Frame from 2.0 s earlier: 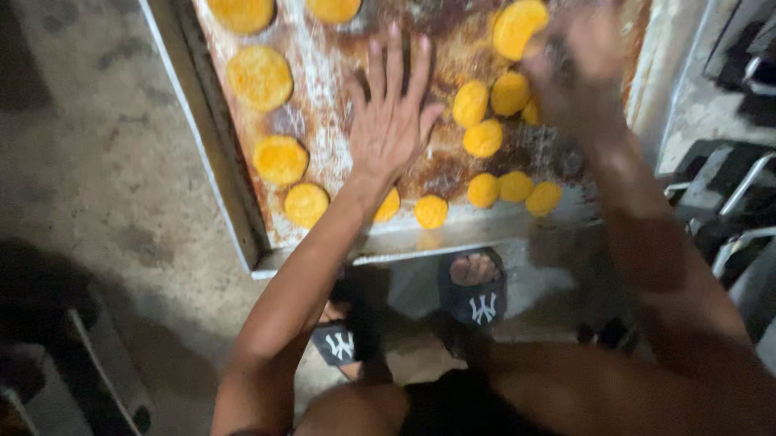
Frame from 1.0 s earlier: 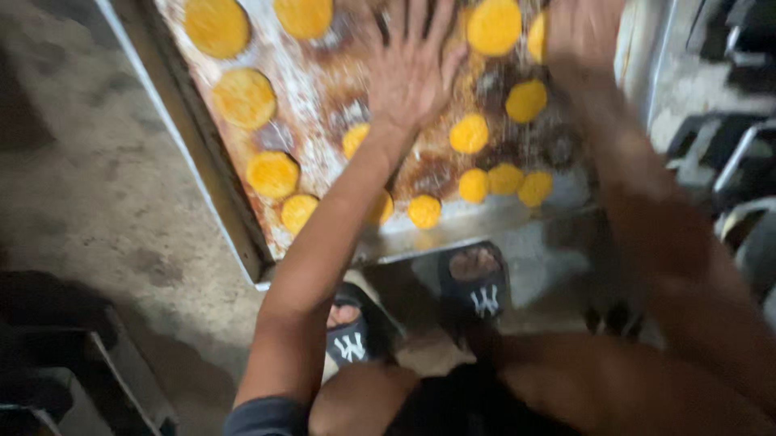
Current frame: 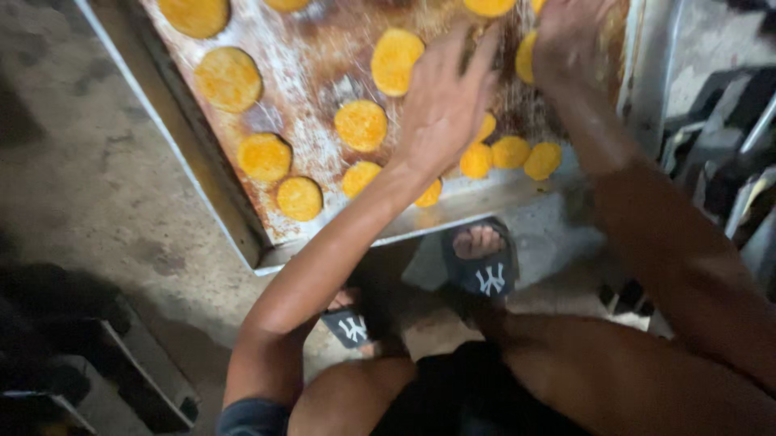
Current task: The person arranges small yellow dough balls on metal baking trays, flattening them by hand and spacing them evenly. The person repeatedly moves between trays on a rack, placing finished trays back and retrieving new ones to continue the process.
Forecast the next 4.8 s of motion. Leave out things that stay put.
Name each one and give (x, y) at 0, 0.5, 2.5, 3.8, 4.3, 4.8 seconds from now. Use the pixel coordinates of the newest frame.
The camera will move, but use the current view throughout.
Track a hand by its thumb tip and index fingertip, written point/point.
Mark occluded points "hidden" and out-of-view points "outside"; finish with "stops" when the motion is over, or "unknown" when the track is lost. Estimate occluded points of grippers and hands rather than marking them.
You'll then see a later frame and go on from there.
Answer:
yellow dough disc: (361, 125) (361, 125) (315, 134) (359, 105) stops
yellow dough disc: (429, 193) (429, 193) (429, 193) (380, 153) (388, 156) (396, 159)
left hand: (491, 82)/(491, 33) (518, 99)/(519, 36) (346, 152)/(345, 107) (395, 150)/(395, 129) (445, 128)/(437, 68) (413, 7)/outside
right hand: (549, 8)/outside (561, 9)/outside (295, 90)/(283, 65) unknown

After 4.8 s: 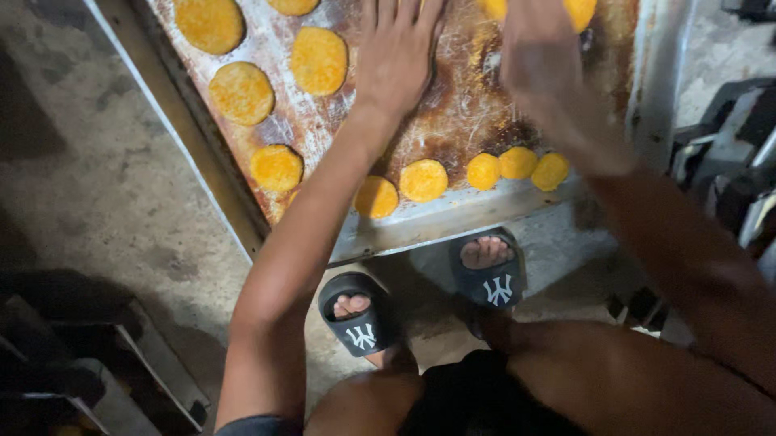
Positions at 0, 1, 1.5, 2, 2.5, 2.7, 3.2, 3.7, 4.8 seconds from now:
yellow dough disc: (423, 180) (423, 180) (423, 180) (465, 160) (445, 167) (437, 170) stops
yellow dough disc: (492, 6) (388, 41) (432, 29) stops
yellow dough disc: (444, 144) (444, 144) (444, 144) (462, 91) (446, 75) stops
yellow dough disc: hidden (567, 40) (567, 40) (567, 40) (567, 40) (567, 40) outside outside outside
yellow dough disc: (483, 171) (483, 171) (483, 171) (483, 171) (516, 130) (534, 102) hidden hidden (563, 27)
yellow dough disc: (518, 162) (518, 162) (518, 162) (518, 162) (518, 162) (573, 120) (530, 106) (546, 99) (546, 99)
left hand: (439, 38)/(439, 1) (391, 128)/(384, 80) (418, 84)/(402, 27) (456, 167)/(454, 142) (505, 138)/(521, 112) (520, 112)/(538, 79) (547, 43)/outside (502, 46)/outside (494, 78)/(520, 31)
right hand: (481, 55)/(479, 16) (408, 75)/(389, 28) unknown

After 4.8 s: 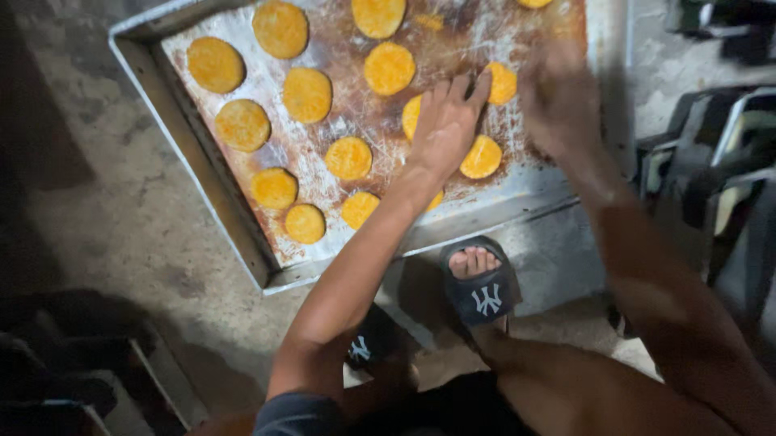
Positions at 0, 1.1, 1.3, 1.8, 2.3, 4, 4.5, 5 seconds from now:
metal baking tray: (382, 103) (382, 103) (382, 103) (382, 103) (382, 103) (382, 103) (401, 161) (369, 156)
yellow dough disc: (433, 197) (433, 197) (433, 197) (433, 197) (445, 192) (372, 148) stops
yellow dough disc: (378, 11) (378, 11) hidden hidden hidden (404, 50) (326, 17) outside
yellow dough disc: (389, 69) (389, 69) (403, 66) (290, 27) stops
yellow dough disc: (417, 117) (417, 117) (417, 117) (421, 131) (340, 99) stops
yellow dough disc: (498, 82) (498, 82) (506, 70) (519, 87) (532, 88) (520, 75) outside outside
yellow dough disc: (480, 156) (480, 156) (480, 156) (480, 156) (521, 170) (447, 98) stops
left hand: (461, 109)/(479, 66) (402, 75)/(388, 43) (410, 86)/(398, 56) (433, 163)/(428, 123) (442, 183)/(442, 146) (425, 72)/(401, 28) (236, 234)/(197, 227) (214, 277)/(209, 277)
right hand: (515, 68)/(520, 58) (506, 47)/(517, 21) (502, 85)/(516, 63) (522, 117)/(537, 99) (519, 166)/(533, 147) (512, 46)/(525, 36) (535, 261)/(539, 251) (474, 230)/(470, 215)

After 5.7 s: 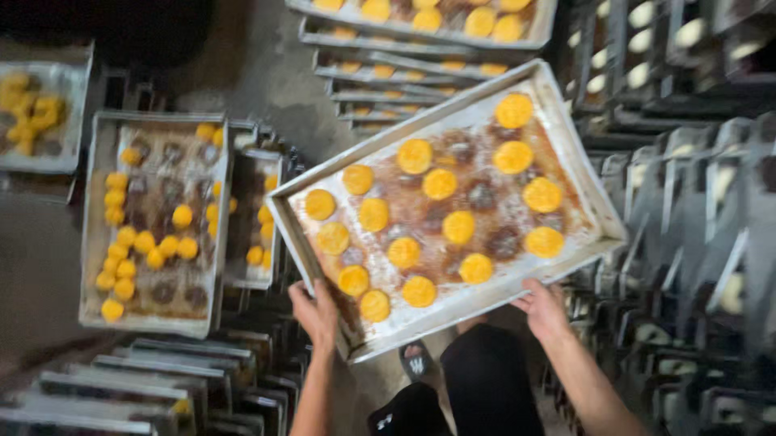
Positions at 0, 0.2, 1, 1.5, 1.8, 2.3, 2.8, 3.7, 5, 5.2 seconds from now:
metal baking tray: (446, 212) (419, 219) (402, 223) (399, 233) (404, 231) (364, 247) (382, 279) (456, 309) (435, 254) hidden
left hand: (318, 287)/(308, 290) (297, 290)/(288, 294) (287, 276)/(282, 281) (291, 275)/(283, 278) (300, 272)/(292, 276) (288, 314)/(269, 309) (295, 327)/(285, 318) (289, 351)/(287, 345) outside outside
right hand: (527, 290)/(527, 275) (506, 281)/(508, 265) (505, 270)/(503, 257) (499, 270)/(500, 256) (507, 282)/(511, 267) (516, 255)/(554, 243) (542, 281)/(575, 251) (557, 257)/(562, 235) (503, 329)/(502, 307) (422, 395)/(411, 376)

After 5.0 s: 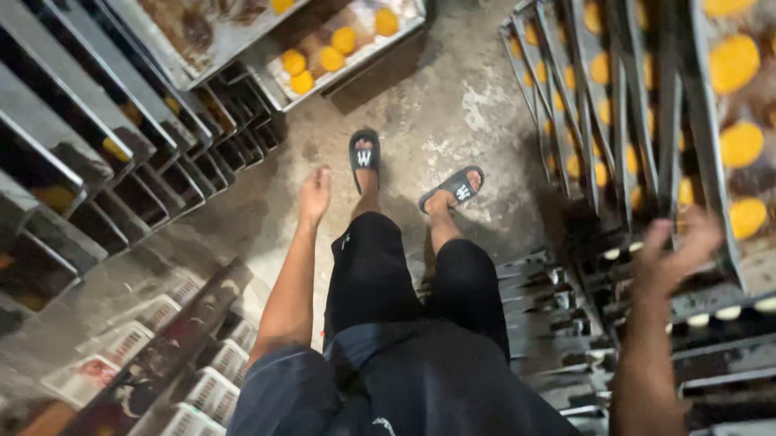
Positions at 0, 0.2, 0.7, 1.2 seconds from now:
metal baking tray: (206, 24) (206, 24) (180, 76) (581, 127)
left hand: (325, 170)/(326, 166) (275, 152)/(282, 147) (169, 224)/(173, 214) (364, 180)/(363, 182)
right hand: (662, 216)/(688, 206) (497, 178)/(504, 159) (323, 92)/(330, 88) (535, 216)/(532, 210)

